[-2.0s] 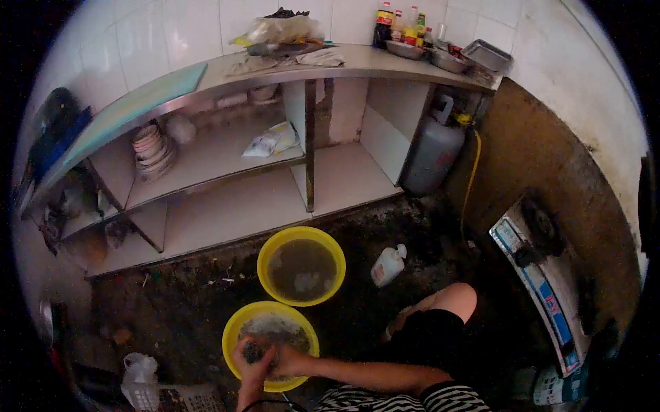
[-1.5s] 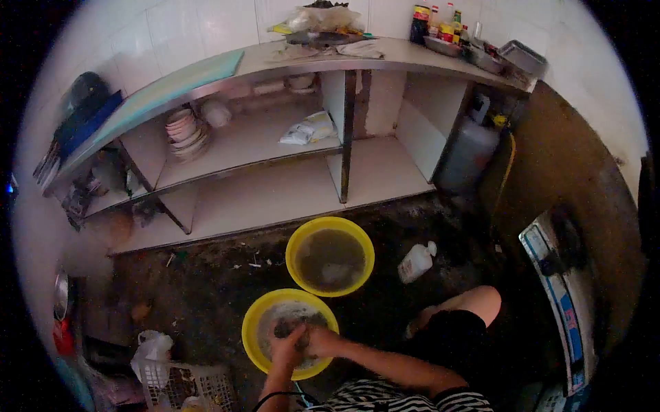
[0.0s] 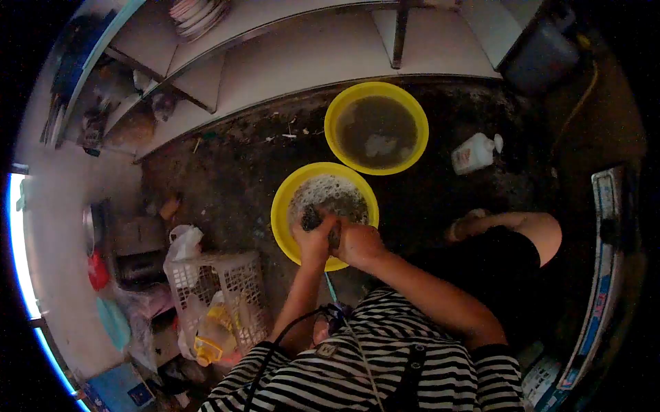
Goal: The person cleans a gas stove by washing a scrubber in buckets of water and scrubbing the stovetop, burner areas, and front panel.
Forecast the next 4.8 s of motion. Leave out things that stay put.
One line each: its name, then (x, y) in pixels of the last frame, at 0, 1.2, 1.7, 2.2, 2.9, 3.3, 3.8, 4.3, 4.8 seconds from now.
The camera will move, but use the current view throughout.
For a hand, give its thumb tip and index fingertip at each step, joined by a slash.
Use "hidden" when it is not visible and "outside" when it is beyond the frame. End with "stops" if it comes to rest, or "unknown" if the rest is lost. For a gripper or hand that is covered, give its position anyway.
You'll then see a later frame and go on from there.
steel wool scrubber: (311, 219) (357, 151) (368, 132) (385, 144) (417, 135) (403, 135) (468, 151) (478, 162) (462, 163)
left hand: (331, 216)/(320, 208) (363, 143)/(365, 140) (382, 136)/(375, 127) (389, 161)/(390, 150) (417, 142)/(414, 131) (403, 140)/(403, 137) (464, 142)/(469, 144) (477, 154)/(480, 155) (462, 150)/(467, 154)
right hand: (327, 251)/(339, 223) (434, 184)/(436, 169) (500, 198)/(503, 179) (556, 217)/(558, 206) (511, 144)/(511, 133) (485, 143)/(488, 137) (493, 140)/(491, 142) (492, 140)/(488, 142) (500, 145)/(499, 141)

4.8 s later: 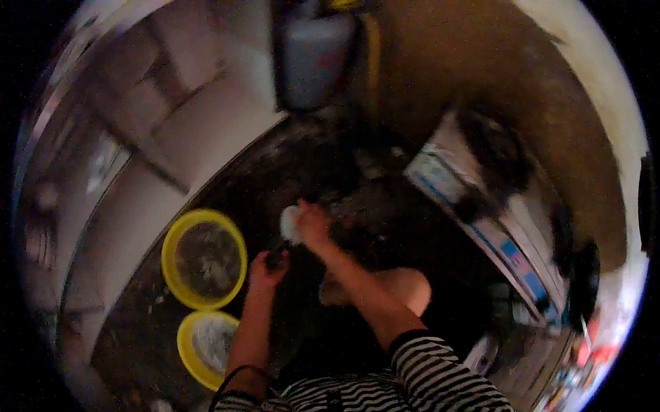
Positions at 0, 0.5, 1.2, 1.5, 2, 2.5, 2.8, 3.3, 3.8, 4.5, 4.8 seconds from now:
steel wool scrubber: (274, 260) (389, 234) (543, 328) (568, 319) (565, 286) (557, 294) (562, 289) (545, 276) (559, 283) (556, 275) (550, 271)
left hand: (266, 249)/(275, 245) (377, 217)/(384, 217) (454, 278)/(448, 273) (446, 294)/(441, 287) (443, 304)/(440, 298) (440, 303)/(436, 297) stops
right hand: (293, 221)/(294, 214) (409, 241)/(402, 227) (547, 329)/(548, 325) (567, 317)/(570, 316) (563, 290)/(563, 287) (561, 298)/(561, 296) (558, 296)/(559, 292) (549, 281)/(549, 279) (557, 285)/(558, 281) (559, 280)/(560, 273) (553, 279)/(553, 274)

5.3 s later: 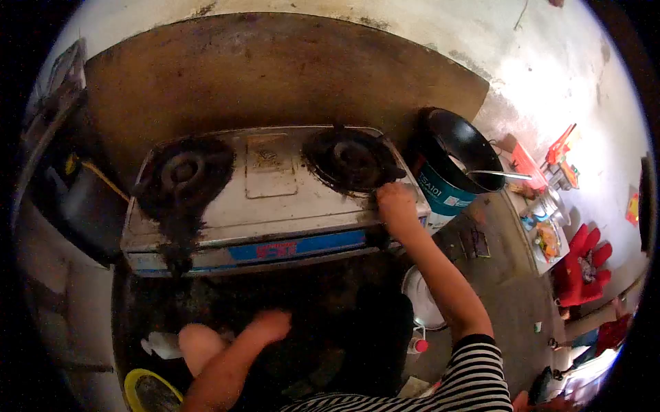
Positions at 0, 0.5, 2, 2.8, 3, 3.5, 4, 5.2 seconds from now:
steel wool scrubber: (378, 197) (348, 196) (325, 184) (316, 176) (350, 205) (339, 196) (315, 180) (324, 185)
left hand: (290, 328)/(284, 322) (283, 328)/(280, 324) (278, 326)/(279, 324) (284, 327)/(285, 325) (280, 326)/(281, 324) stops
right hand: (378, 202)/(377, 199) (356, 201)/(354, 197) (335, 189)/(331, 186) (326, 184)/(323, 181) (350, 199)/(346, 194) (343, 193)/(340, 189) (324, 183)/(320, 180) (333, 188)/(330, 185)

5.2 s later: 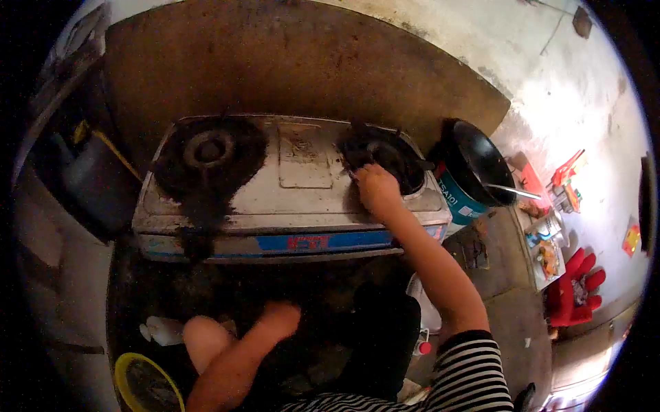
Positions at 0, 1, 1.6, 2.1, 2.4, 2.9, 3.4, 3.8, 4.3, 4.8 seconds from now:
steel wool scrubber: (359, 182) (375, 194) (353, 176) (354, 179) (344, 172) (354, 175) (377, 198) (376, 200) (420, 206) (389, 204)
right hand: (368, 187)/(365, 183) (377, 192)/(377, 188) (364, 184)/(360, 178) (362, 185)/(359, 181) (356, 179)/(351, 174) (362, 180)/(360, 177) (375, 197)/(373, 191) (375, 201)/(372, 194) (415, 207)/(414, 200) (399, 206)/(395, 196)

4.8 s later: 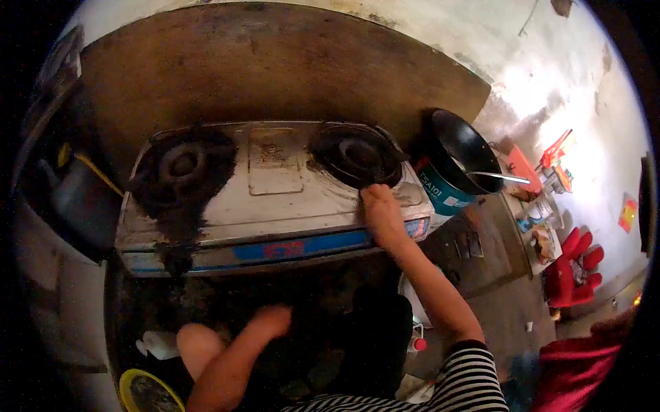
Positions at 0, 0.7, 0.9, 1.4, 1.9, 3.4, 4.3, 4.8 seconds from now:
steel wool scrubber: (365, 202) (364, 202) (380, 204) (370, 199) (346, 190) (317, 185) (280, 222) (368, 252)
left hand: (284, 321)/(284, 319) (281, 321)/(281, 319) (281, 321)/(281, 319) (279, 321)/(280, 320) (280, 322)/(281, 321) (278, 316)/(279, 317) (276, 318)/(272, 311) (272, 324)/(269, 314)
right hand: (376, 203)/(371, 193) (372, 205)/(367, 199) (380, 204)/(376, 199) (372, 197)/(373, 195) (358, 192)/(355, 188) (325, 189)/(319, 183) (283, 252)/(274, 226) (350, 275)/(358, 253)

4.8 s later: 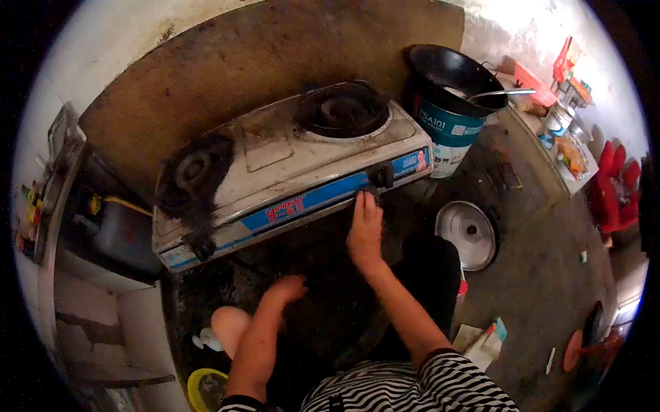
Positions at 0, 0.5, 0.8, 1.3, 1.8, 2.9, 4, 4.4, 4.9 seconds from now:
steel wool scrubber: (367, 195) (341, 209) (395, 198) (433, 189) (403, 172) (416, 173) (406, 190) (396, 177) (392, 166)
right hand: (357, 222)/(356, 197) (344, 225)/(343, 205) (389, 212)/(390, 195) (426, 193)/(441, 183) (407, 180)/(410, 163) (414, 184)/(413, 172) (407, 193)/(406, 186) (397, 188)/(398, 184) (396, 171)/(397, 167)

